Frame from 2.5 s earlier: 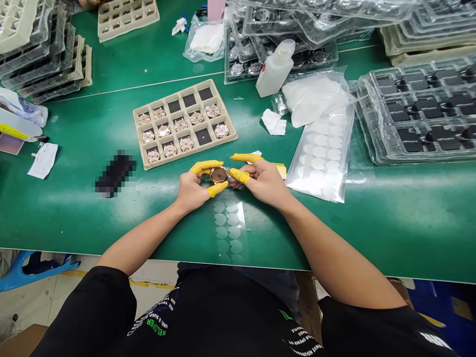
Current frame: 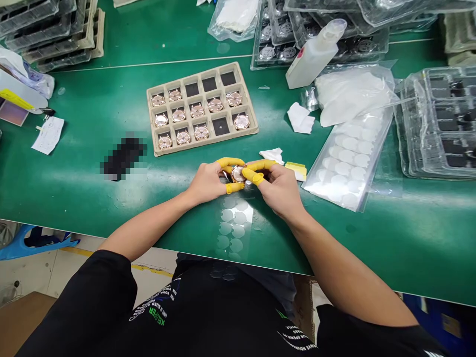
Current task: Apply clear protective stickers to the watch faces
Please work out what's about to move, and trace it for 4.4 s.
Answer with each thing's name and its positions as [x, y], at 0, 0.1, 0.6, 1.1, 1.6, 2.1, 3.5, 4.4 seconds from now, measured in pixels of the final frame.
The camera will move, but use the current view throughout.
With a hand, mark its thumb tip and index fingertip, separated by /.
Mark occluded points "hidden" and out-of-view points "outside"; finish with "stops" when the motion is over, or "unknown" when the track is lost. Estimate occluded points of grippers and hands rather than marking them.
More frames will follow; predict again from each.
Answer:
rose-gold watch case: [238, 174] [238, 174] [240, 173] [240, 174] [238, 173] [237, 178] hidden [222, 124]
rose-gold watch case: [202, 132] [202, 132] [202, 132] [202, 132] [202, 132] [202, 132] [199, 135] [242, 175]
small yellow pad: [297, 172] [297, 172] [297, 172] [260, 173] [254, 169] hidden [313, 131] [313, 131]
right hand: [241, 172]/[242, 171] [241, 172]/[242, 172] [285, 166]/[294, 163] [263, 174]/[268, 176] [252, 173]/[256, 178] [246, 169]/[244, 181] [204, 132]/[209, 131] [230, 179]/[243, 164]

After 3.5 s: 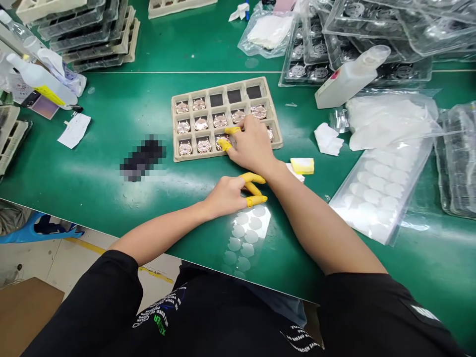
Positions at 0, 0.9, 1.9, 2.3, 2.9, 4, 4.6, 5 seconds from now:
rose-gold watch case: [222, 144] [270, 192] [265, 188] [261, 188] [262, 186] [267, 182] [270, 183] [277, 200]
crumpled white wipe: [295, 174] hidden [279, 168] [280, 190] [279, 194] [313, 160] stops
left hand: [264, 201]/[266, 184] [264, 206]/[264, 179] [262, 201]/[261, 177] [259, 201]/[261, 178] [261, 202]/[261, 177] [267, 198]/[259, 168] [267, 200]/[260, 170] [265, 214]/[272, 188]
right hand: [226, 141]/[231, 141] [254, 194]/[266, 178] [283, 173]/[278, 171] [263, 187]/[262, 186] [264, 188]/[263, 187] [265, 189]/[270, 172] [266, 187]/[269, 181] [265, 191]/[270, 197]

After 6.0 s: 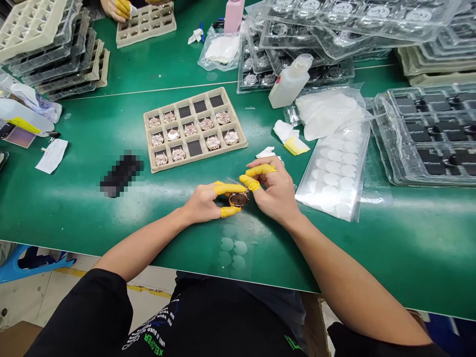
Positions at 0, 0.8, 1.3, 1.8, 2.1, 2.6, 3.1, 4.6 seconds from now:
rose-gold watch case: [238, 199] [231, 188] stops
small yellow pad: [296, 146] [296, 146] [296, 146] [296, 146] [296, 146] [296, 146] [296, 157] [241, 194]
left hand: [237, 208]/[243, 192] [240, 203]/[237, 178] stops
right hand: [247, 180]/[246, 181] [233, 187]/[235, 187] [236, 187]/[237, 186] [234, 186]/[236, 188] [235, 182]/[239, 182] [278, 159]/[283, 150] [298, 162]/[302, 158] [245, 195]/[245, 199]

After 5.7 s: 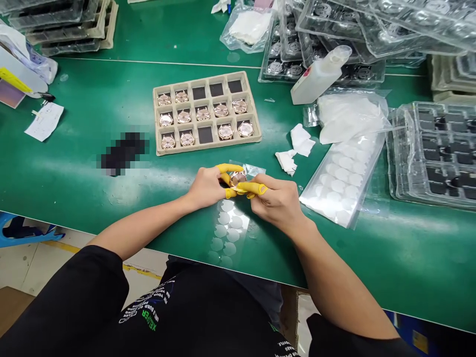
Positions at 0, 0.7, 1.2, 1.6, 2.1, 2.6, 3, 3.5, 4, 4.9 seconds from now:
rose-gold watch case: [238, 180] [237, 181] [235, 177] [233, 176] [233, 174] [237, 177] [238, 176] [250, 169] [220, 129] [211, 132]
small yellow pad: [248, 188] [245, 188] [244, 184] [240, 179] [240, 179] [238, 185] [268, 178] [264, 175] [260, 171] [260, 171]
left hand: [238, 192]/[242, 171] [237, 194]/[242, 173] [237, 192]/[241, 170] [233, 190]/[240, 170] [239, 189]/[240, 166] [236, 191]/[240, 168] [239, 188]/[243, 166] [240, 188]/[246, 163] [236, 195]/[254, 203] [243, 192]/[247, 189]
right hand: [257, 189]/[245, 192] [254, 190]/[246, 195] [258, 183]/[242, 181] [253, 178]/[240, 179] [255, 182]/[238, 179] [248, 186]/[237, 189] [267, 165]/[268, 160] [248, 176]/[258, 162] [218, 131]/[227, 125] [184, 144]/[189, 138]

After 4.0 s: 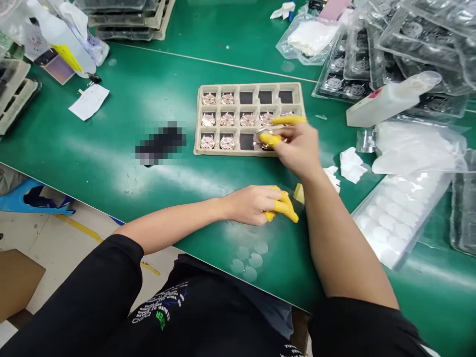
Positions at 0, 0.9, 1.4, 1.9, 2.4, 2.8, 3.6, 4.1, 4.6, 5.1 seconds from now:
rose-gold watch case: [265, 137] [257, 139] [253, 140] stops
rose-gold watch case: [227, 142] [227, 142] [297, 176] [283, 191] [287, 189] [285, 194] [280, 190] [275, 190] [278, 192] [279, 192]
crumpled white wipe: [332, 178] [332, 178] [332, 178] [332, 178] [332, 178] [332, 178] [316, 170] [300, 195] [296, 204] [301, 201]
left hand: [271, 209]/[293, 221] [282, 208]/[286, 205] [287, 207]/[288, 187] [281, 208]/[282, 178] [285, 208]/[282, 179] [282, 210]/[285, 183] [280, 206]/[283, 182] [277, 206]/[282, 183] stops
right hand: [264, 139]/[273, 134] [224, 146]/[229, 140] [296, 173]/[310, 165] [289, 186]/[298, 184] [293, 187]/[297, 188] [289, 195]/[297, 183] [320, 174]/[322, 175] [293, 191]/[288, 191] [284, 195]/[284, 198] [287, 193]/[287, 194]

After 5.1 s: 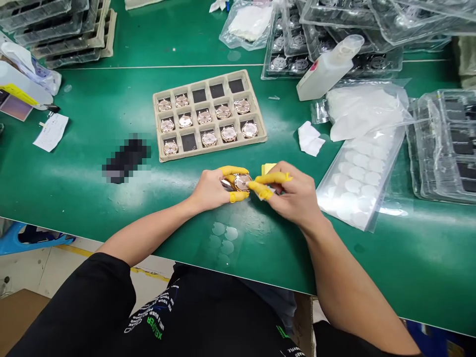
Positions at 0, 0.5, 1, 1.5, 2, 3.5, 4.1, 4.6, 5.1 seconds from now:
crumpled white wipe: [260, 186] [263, 185] [283, 156] stops
right hand: [246, 182]/[248, 182] [241, 184]/[247, 184] [260, 177]/[259, 164] [252, 178]/[249, 171] [258, 174]/[265, 196] [245, 180]/[245, 179] [245, 179]/[244, 180] [246, 179]/[244, 180] [251, 176]/[252, 173]

